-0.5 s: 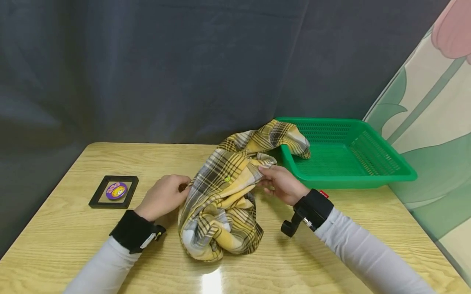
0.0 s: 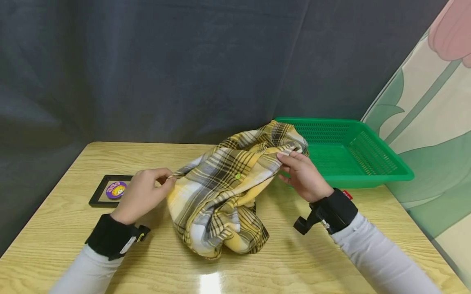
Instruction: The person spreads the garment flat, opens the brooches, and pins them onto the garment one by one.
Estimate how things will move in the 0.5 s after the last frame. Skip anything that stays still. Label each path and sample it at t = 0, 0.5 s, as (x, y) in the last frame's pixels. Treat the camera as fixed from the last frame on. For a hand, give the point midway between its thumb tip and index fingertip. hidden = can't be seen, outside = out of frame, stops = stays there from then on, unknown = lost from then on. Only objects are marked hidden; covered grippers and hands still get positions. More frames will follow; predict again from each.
yellow plaid shirt: (227, 189) (226, 205)
left hand: (180, 182) (158, 190)

